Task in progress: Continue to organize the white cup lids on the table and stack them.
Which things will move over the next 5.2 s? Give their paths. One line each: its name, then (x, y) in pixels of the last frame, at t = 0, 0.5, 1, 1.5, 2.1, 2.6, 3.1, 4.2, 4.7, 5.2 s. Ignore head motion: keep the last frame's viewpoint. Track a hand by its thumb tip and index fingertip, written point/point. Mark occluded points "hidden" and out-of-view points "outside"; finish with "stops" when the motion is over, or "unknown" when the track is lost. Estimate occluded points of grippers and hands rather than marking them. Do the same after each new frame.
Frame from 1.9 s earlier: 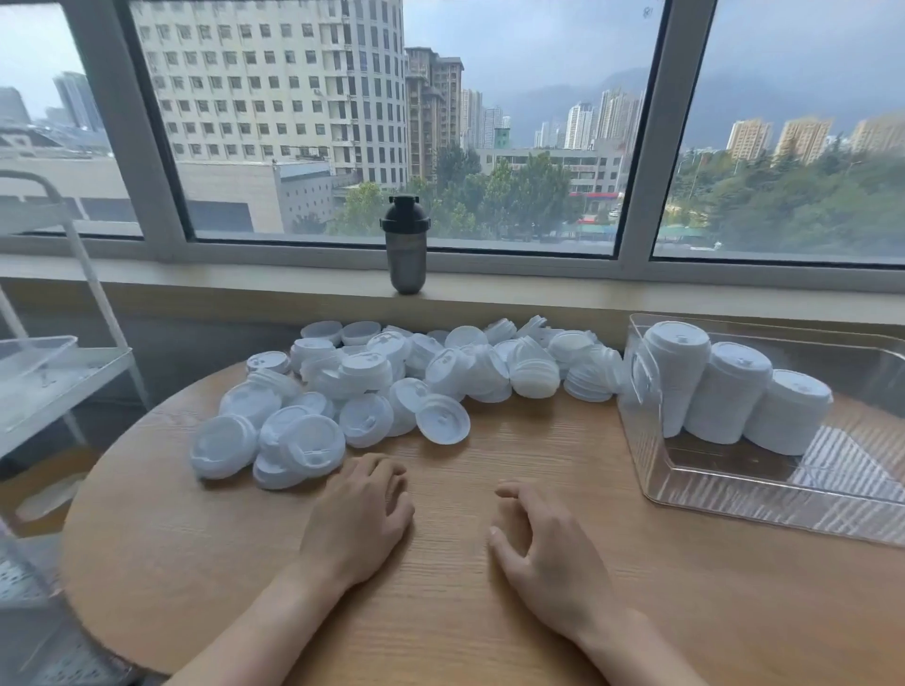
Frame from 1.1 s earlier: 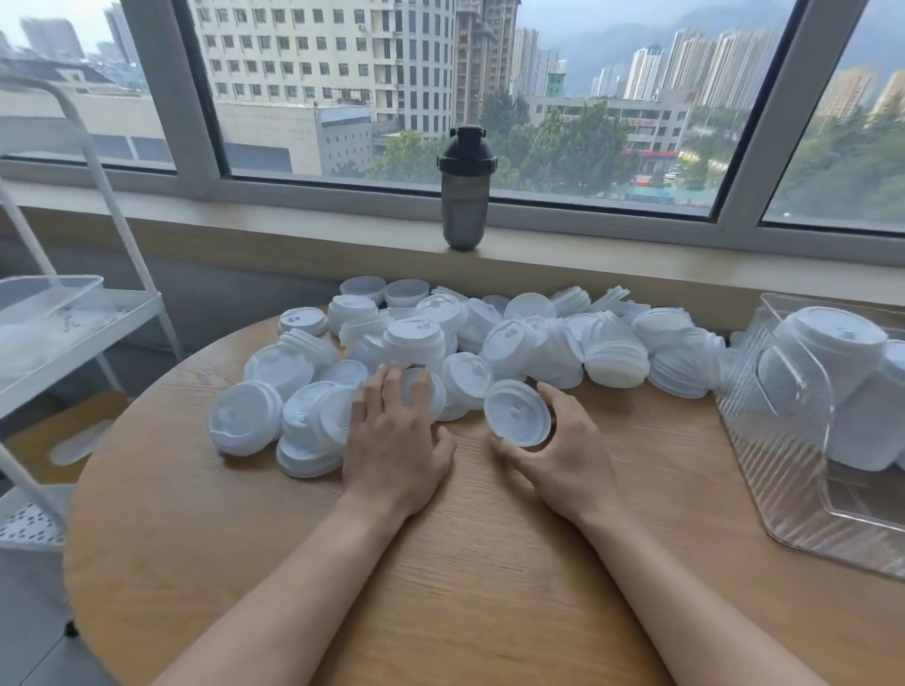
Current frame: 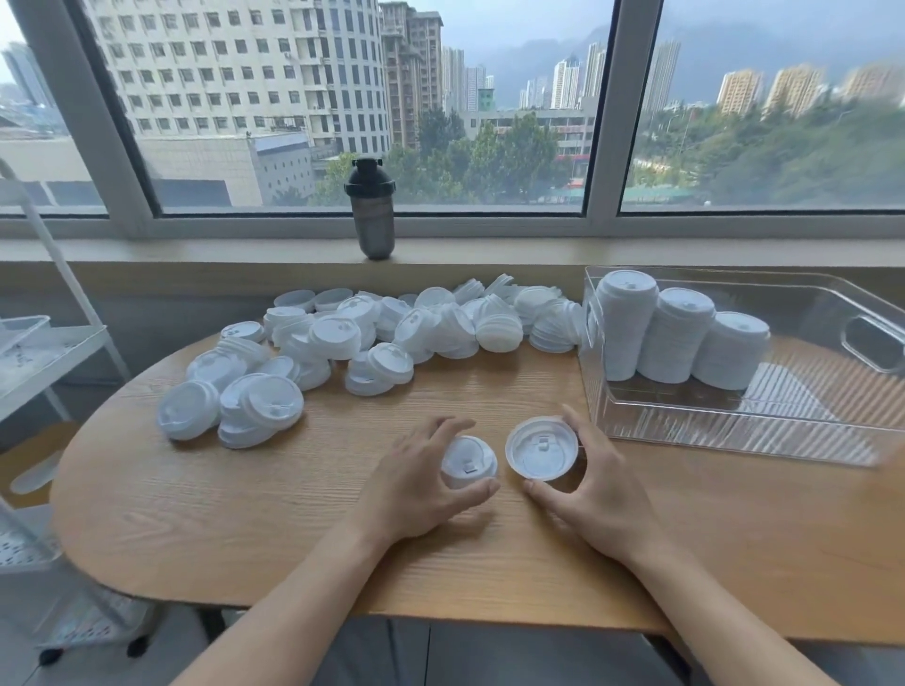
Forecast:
white cup lid: (542, 448) (514, 438) (504, 438) (462, 426) (465, 450) (470, 461) (470, 461) (316, 437) (424, 442) (508, 461)
stack of white cup lids: (468, 461) (475, 456) (470, 463) (476, 476) (471, 464) (470, 466) (470, 467) (318, 442) (424, 446) (508, 465)
white cup lid: (188, 409) (188, 409) (188, 409) (188, 409) (188, 409) (188, 409) (188, 409) (203, 407) (327, 413) (441, 441)
left hand: (497, 484)/(475, 419) (502, 469)/(479, 411) (503, 481)/(477, 392) (475, 458)/(439, 398) (486, 478)/(455, 428) (495, 494)/(465, 432) (473, 498)/(448, 428) (223, 426)/(184, 386) (343, 443)/(310, 389) (463, 468)/(423, 412)
right hand: (523, 483)/(561, 404) (522, 424)/(510, 420) (495, 428)/(502, 445) (491, 482)/(497, 428) (475, 495)/(491, 425) (497, 460)/(490, 444) (470, 494)/(487, 429) (295, 469)/(324, 404) (401, 468)/(429, 414) (494, 496)/(518, 428)

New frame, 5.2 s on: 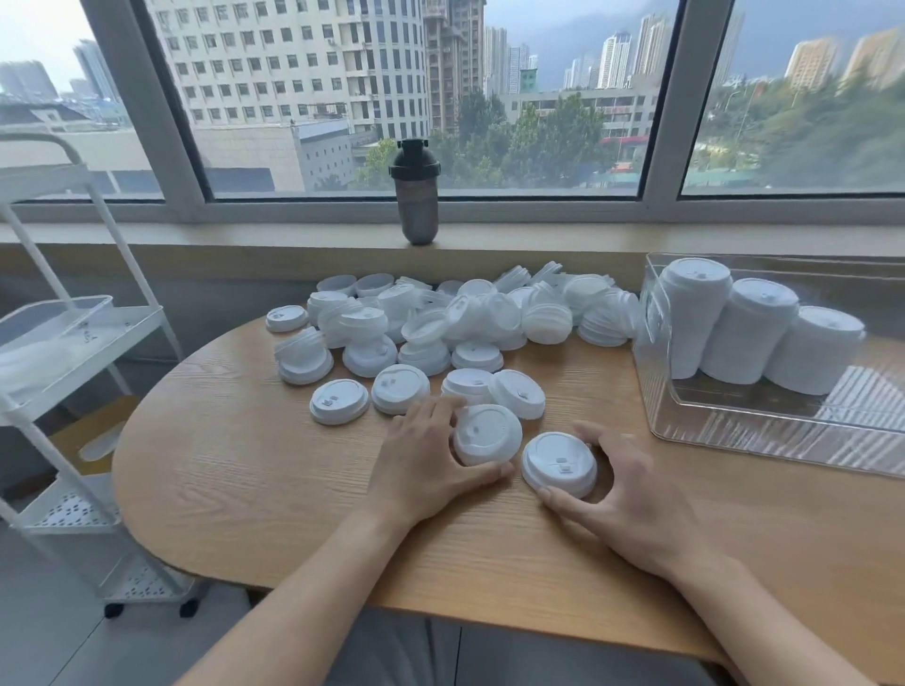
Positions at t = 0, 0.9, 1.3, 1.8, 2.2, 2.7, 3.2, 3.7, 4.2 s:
stack of white cup lids: (559, 465) (553, 468) (554, 475) (545, 466) (546, 466) (560, 445) stops
white cup lid: (486, 436) (480, 444) (530, 450) (548, 461) (549, 461) (561, 437) (560, 435) hidden hidden
white cup lid: (518, 393) (518, 393) (518, 393) (518, 393) (518, 393) (521, 394) (523, 388) (559, 432) (561, 436)
left hand: (511, 466)/(468, 404) (490, 471)/(475, 407) (546, 480)/(516, 419) (567, 494)/(540, 424) (560, 492)/(536, 428) (527, 417)/(506, 364) (538, 409)/(507, 357) (566, 462)/(548, 397) (563, 452)/(545, 399)
right hand: (543, 498)/(570, 427) (554, 495)/(566, 428) (562, 464)/(568, 418) (570, 463)/(562, 439) (559, 469)/(561, 436) (550, 475)/(563, 416) (556, 462)/(575, 395) (583, 438)/(575, 413) (574, 446)/(575, 421)

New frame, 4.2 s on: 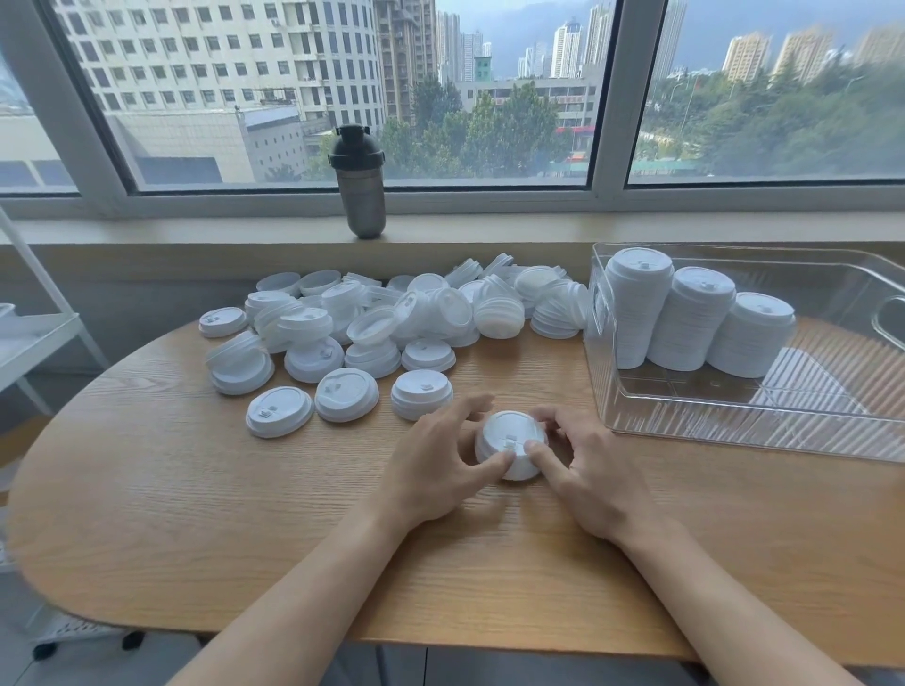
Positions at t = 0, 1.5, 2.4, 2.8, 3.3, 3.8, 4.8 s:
stack of white cup lids: (511, 446) (507, 445) (508, 446) (509, 445) (510, 446) (511, 444) (457, 450)
white cup lid: (421, 389) (503, 425) (508, 438) (509, 437) (510, 436) hidden hidden
white cup lid: (421, 402) (421, 402) (421, 402) (430, 400) (449, 395) (510, 431) (452, 439)
left hand: (513, 452)/(494, 398) (506, 454)/(486, 393) (514, 470)/(495, 408) (436, 419)/(422, 364) (465, 418)/(431, 367) (525, 464)/(501, 391) (340, 446)/(346, 419)
right hand: (524, 445)/(525, 418) (534, 430)/(528, 398) (530, 431)/(522, 409) (498, 473)/(521, 402) (516, 439)/(528, 396) (540, 423)/(532, 396) (437, 486)/(480, 401)

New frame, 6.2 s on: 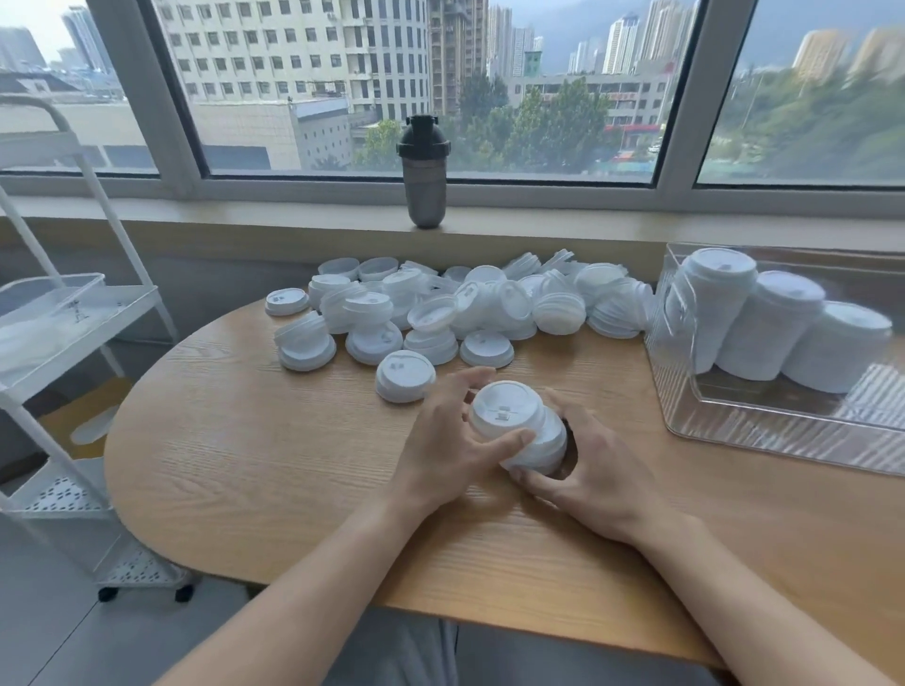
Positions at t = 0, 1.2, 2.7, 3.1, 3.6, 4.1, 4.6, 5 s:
stack of white cup lids: (534, 440) (535, 437) (514, 436) (512, 439) stops
white cup lid: (506, 409) (535, 427) (514, 425) (512, 428) (511, 430) (522, 427) hidden hidden
white cup lid: (404, 376) (404, 376) (439, 406) (446, 416) (441, 415) (459, 398) (502, 411) (516, 432)
left hand: (529, 436)/(493, 372) (558, 458)/(524, 394) (434, 425)/(426, 356) (459, 434)/(436, 365) (453, 434)/(434, 385) (475, 415)/(444, 372) (517, 429)/(487, 382) (537, 455)/(504, 403)
right hand: (512, 474)/(539, 390) (554, 445)/(554, 406) (503, 474)/(531, 400) (502, 477)/(531, 399) (504, 479)/(528, 394) (504, 475)/(529, 395) (494, 482)/(519, 402) (544, 431)/(529, 403)

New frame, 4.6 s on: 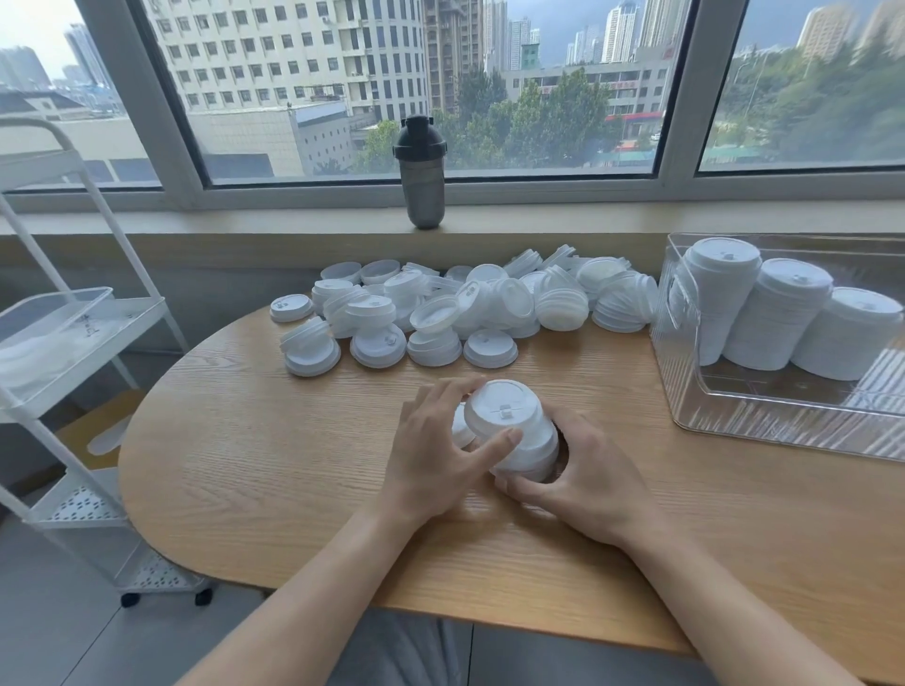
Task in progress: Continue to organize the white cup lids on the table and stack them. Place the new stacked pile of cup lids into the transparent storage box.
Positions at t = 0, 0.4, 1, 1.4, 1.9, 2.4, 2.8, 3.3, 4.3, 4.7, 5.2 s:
stack of white cup lids: (523, 441) (518, 442) (518, 444) (518, 443) (519, 442) (518, 444) (520, 438) (519, 440) (594, 452) (853, 400) outside
white cup lid: (503, 410) (518, 431) (518, 430) (518, 430) (518, 430) (518, 428) hidden hidden hidden hidden hidden
white cup lid: (465, 426) (465, 426) (452, 424) (443, 421) (442, 430) (453, 405) (522, 420) (520, 427) hidden hidden hidden
left hand: (518, 428)/(488, 381) (539, 453)/(506, 402) (471, 429)/(465, 387) (463, 436)/(427, 376) (473, 446)/(434, 373) (469, 421)/(441, 378) (531, 447)/(504, 395) (545, 457)/(511, 400) (537, 435)/(530, 420) (621, 409)/(620, 383) (646, 371)/(642, 356)
right hand: (497, 482)/(520, 400) (545, 429)/(530, 401) (531, 441)/(533, 401) (520, 462)/(532, 396) (518, 461)/(532, 396) (550, 421)/(534, 389) (554, 413)/(536, 390) (539, 423)/(529, 395) (565, 490)/(607, 400) (799, 445)/(868, 352) (879, 314)/outside

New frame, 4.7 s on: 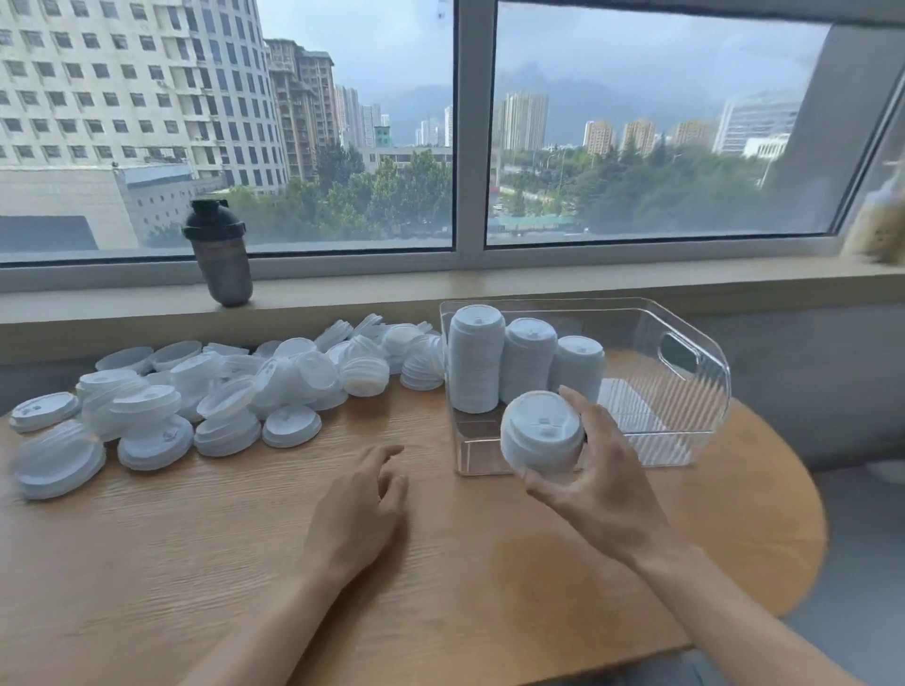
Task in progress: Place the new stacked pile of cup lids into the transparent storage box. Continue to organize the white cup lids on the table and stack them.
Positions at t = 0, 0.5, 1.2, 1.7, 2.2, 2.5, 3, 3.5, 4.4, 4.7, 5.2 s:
stack of white cup lids: (542, 433) (599, 334) (585, 340) stops
small stack of white cup lids: (58, 461) (58, 461) (58, 461) (58, 461) (58, 461) (58, 461) (58, 461) (64, 454) (237, 495) (279, 508) (279, 503)
white cup lid: (291, 426) (291, 426) (291, 426) (291, 426) (291, 426) (291, 426) (291, 426) (292, 425) (349, 486) (371, 499) (380, 493)
left hand: (402, 468)/(403, 442) (437, 425)/(435, 411) (451, 425)/(445, 409) (444, 431)/(438, 420) (388, 483)/(389, 461) (271, 502)/(272, 481) (43, 524)/outside (94, 467)/(33, 415) (258, 514)/(219, 445) (300, 527)/(255, 453) (301, 524)/(255, 461)
right hand: (516, 476)/(554, 392) (581, 357)/(616, 305) (569, 361)/(597, 315) (581, 377)/(619, 345) (488, 477)/(485, 458) (359, 530)/(357, 504) (269, 482)/(293, 436) (261, 443)/(311, 395) (326, 513)/(353, 456) (344, 527)/(395, 457) (341, 516)/(406, 450)

